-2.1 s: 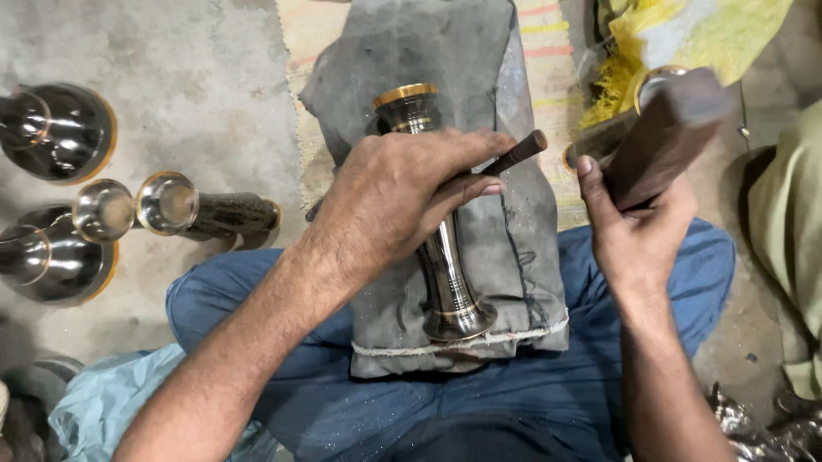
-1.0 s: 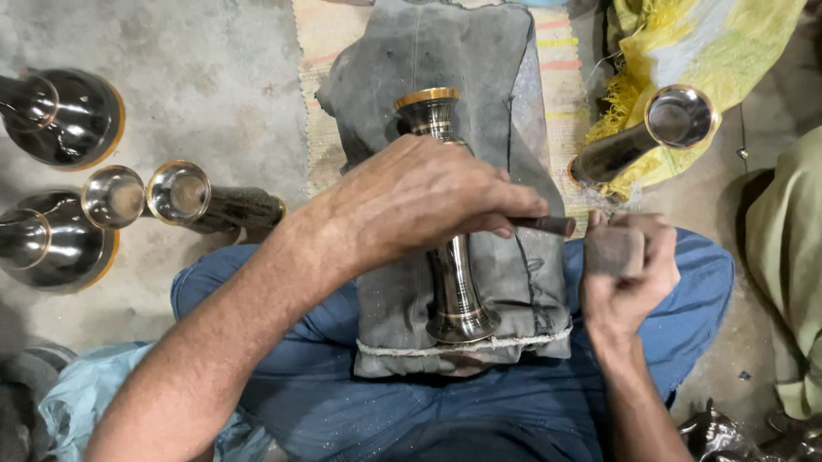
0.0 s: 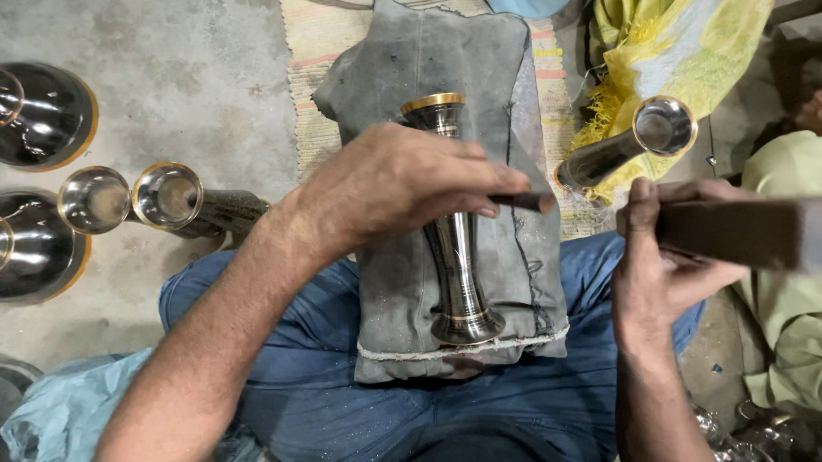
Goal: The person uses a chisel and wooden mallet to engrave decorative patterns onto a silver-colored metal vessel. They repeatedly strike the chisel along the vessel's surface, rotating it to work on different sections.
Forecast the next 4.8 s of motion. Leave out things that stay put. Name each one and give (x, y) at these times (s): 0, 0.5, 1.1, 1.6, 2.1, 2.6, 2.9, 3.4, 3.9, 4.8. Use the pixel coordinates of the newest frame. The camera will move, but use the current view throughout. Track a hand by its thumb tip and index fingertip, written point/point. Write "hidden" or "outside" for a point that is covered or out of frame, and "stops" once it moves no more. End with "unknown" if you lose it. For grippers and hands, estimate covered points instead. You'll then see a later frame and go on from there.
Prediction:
small metal chisel: (511, 199) (489, 188) (417, 154) (393, 170) (381, 186) (378, 198) (378, 196) (377, 188) (392, 170) (419, 150)
wooden mallet stick: (726, 232) (605, 214) (561, 85) (450, 56) (355, 81) (380, 115) (366, 128) (342, 111) (432, 74) (488, 59)
left hand: (485, 217)/(511, 191) (472, 209)/(503, 175) (433, 185)/(423, 149) (415, 180)/(395, 149) (405, 185)/(383, 177) (406, 194)/(382, 197) (400, 191)/(373, 190) (399, 190)/(377, 188) (421, 179)/(397, 166) (442, 172)/(422, 145)
right hand: (634, 190)/(681, 182) (605, 184)/(633, 177) (576, 128)/(587, 58) (507, 53)/(515, 35) (490, 81)/(496, 66) (483, 88)/(492, 73) (481, 86)/(492, 73) (487, 91)/(501, 79) (513, 57)/(526, 45) (545, 53)/(557, 31)

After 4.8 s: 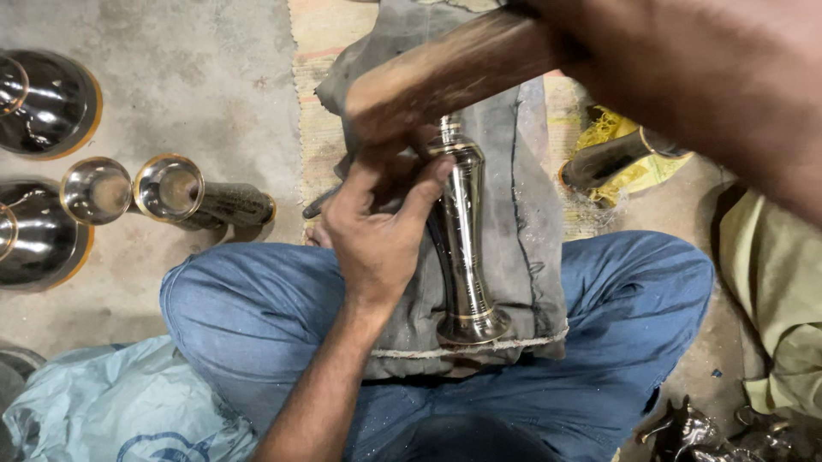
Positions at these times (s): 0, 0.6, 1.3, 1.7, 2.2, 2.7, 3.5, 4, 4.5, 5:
dark metal vase with gold rim: (459, 225) (454, 227) (456, 235) (463, 240) (480, 239) (466, 231) stops
small metal chisel: (421, 149) (375, 220) (374, 221) (376, 218) (464, 110) (502, 126) (523, 124) (519, 122) (517, 148) (330, 160)
wooden mallet stick: (495, 58) (500, 132) (492, 136) (440, 124) (529, 142) (548, 113) (640, 101) (653, 76) (606, 119) (459, 143)
left hand: (444, 172)/(425, 144) (394, 215)/(373, 200) (394, 217)/(373, 202) (391, 213)/(367, 195) (490, 125)/(466, 81) (504, 156)/(498, 93) (522, 162)/(520, 95) (514, 167)/(509, 107) (507, 182)/(510, 132) (348, 162)/(321, 134)
right hand: (553, 53)/(565, 30) (480, 181)/(476, 93) (474, 200)/(481, 78) (425, 201)/(463, 85) (475, 189)/(517, 59) (516, 156)/(546, 104) (637, 137)/(688, 84) (620, 139)/(650, 111) (608, 145)/(640, 111) (439, 198)/(473, 72)

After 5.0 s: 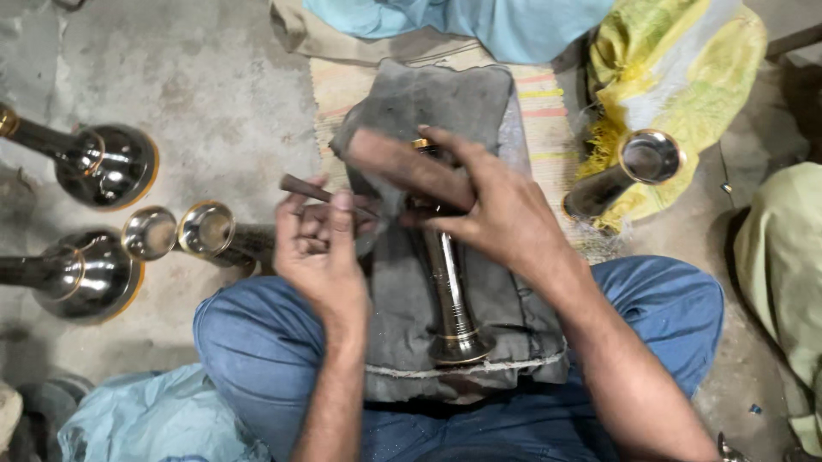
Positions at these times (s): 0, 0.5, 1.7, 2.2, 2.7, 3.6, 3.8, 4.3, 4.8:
small metal chisel: (326, 196) (392, 176) (402, 174) (410, 175) (355, 236) (357, 241) (357, 241) (399, 204) (398, 208)
wooden mallet stick: (430, 177) (509, 110) (469, 86) (498, 100) (409, 171) (471, 170) (449, 157) (493, 115) (489, 123)
left hand: (340, 197)/(319, 176) (417, 188)/(381, 156) (427, 195)/(393, 159) (433, 199)/(415, 194) (368, 234)/(348, 219) (372, 241)/(353, 226) (372, 240)/(353, 225) (420, 213)/(391, 186) (423, 216)/(385, 191)
right hand: (418, 224)/(435, 122) (480, 158)/(508, 122) (496, 107)/(493, 62) (511, 75)/(508, 58) (407, 230)/(417, 130) (446, 212)/(456, 138) (420, 216)/(438, 122) (493, 164)/(509, 106) (476, 110)/(484, 87)

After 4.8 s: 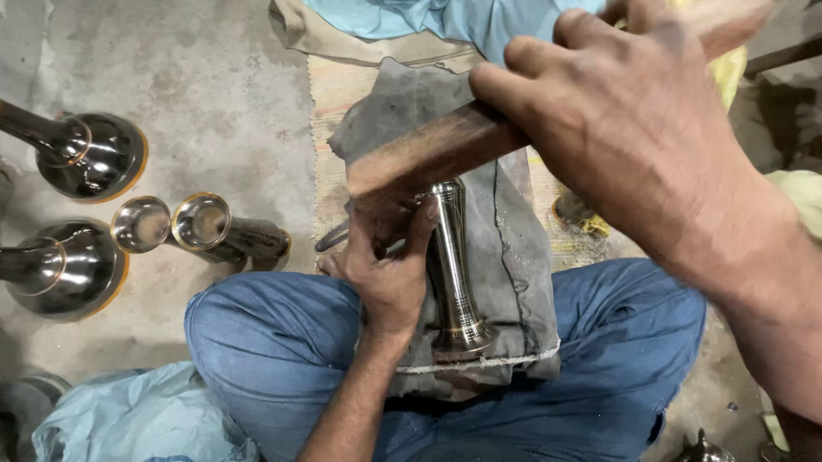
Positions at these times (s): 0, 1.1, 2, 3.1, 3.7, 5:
small metal chisel: (406, 203) (498, 197) (436, 186) (405, 204) (419, 181) (456, 167)
wooden mallet stick: (507, 118) (612, 215) (544, 139) (434, 133) (510, 105) (568, 122)
left hand: (431, 211)/(393, 185) (487, 224)/(508, 180) (452, 206)/(441, 175) (428, 205)/(401, 209) (442, 192)/(411, 173) (467, 185)/(449, 150)
right hand: (494, 105)/(505, 81) (597, 228)/(624, 217) (570, 146)/(582, 107) (474, 90)/(503, 73) (555, 83)/(558, 64) (583, 131)/(592, 89)

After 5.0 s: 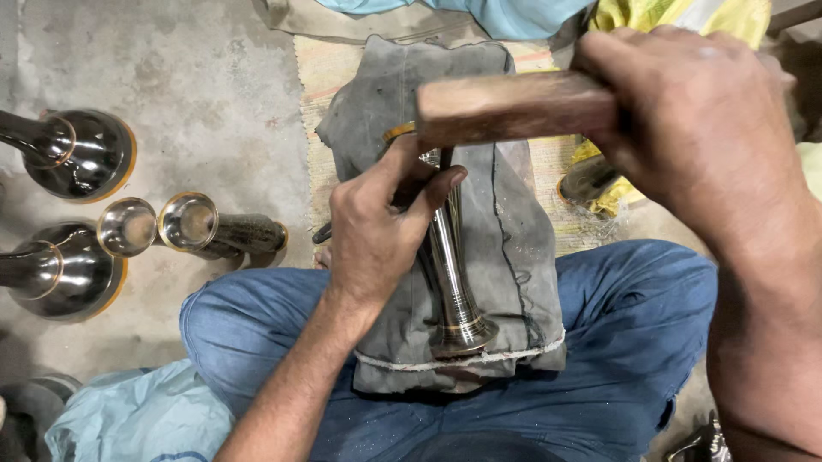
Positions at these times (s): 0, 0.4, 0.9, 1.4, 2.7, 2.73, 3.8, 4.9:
small metal chisel: (444, 159) (479, 157) (507, 175) (509, 174) (468, 149) (469, 147) (462, 160) (395, 172)
wooden mallet stick: (565, 105) (578, 131) (620, 174) (590, 211) (581, 163) (581, 165) (589, 150) (484, 52)
left hand: (457, 179)/(436, 141) (476, 193)/(476, 146) (489, 202)/(505, 156) (495, 200)/(512, 158) (462, 178)/(473, 131) (463, 178)/(474, 132) (446, 194)/(449, 153) (414, 186)/(397, 169)
right hand: (582, 115)/(591, 68) (579, 151)/(600, 115) (577, 196)/(611, 198) (592, 232)/(616, 198) (577, 186)/(598, 139) (576, 185)/(599, 138) (595, 165)/(606, 122) (501, 35)/(500, 3)

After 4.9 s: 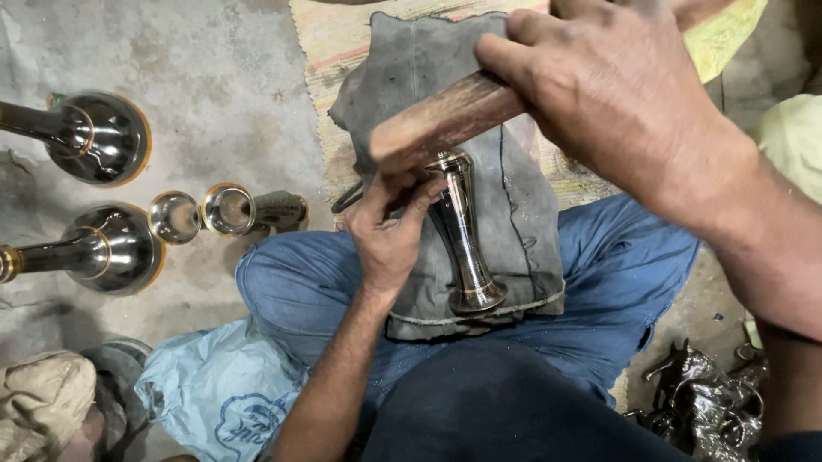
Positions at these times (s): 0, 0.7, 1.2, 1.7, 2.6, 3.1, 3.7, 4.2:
small metal chisel: (421, 176) (423, 185) (426, 188) (427, 189) (467, 178) (493, 203) (494, 231) (360, 186)
wooden mallet stick: (501, 92) (502, 101) (511, 108) (518, 113) (573, 159) (596, 189) (584, 235) (475, 129)
left hand: (438, 187)/(423, 172) (429, 196)/(409, 179) (439, 196)/(418, 187) (444, 196)/(423, 185) (465, 201)/(458, 166) (480, 221)/(501, 195) (455, 237)/(497, 216) (380, 193)/(363, 167)
right hand: (515, 77)/(515, 55) (508, 93)/(505, 69) (510, 104)/(515, 78) (528, 105)/(525, 79) (583, 163)/(596, 137) (588, 172)/(612, 167) (568, 189)/(593, 178) (447, 177)/(450, 99)

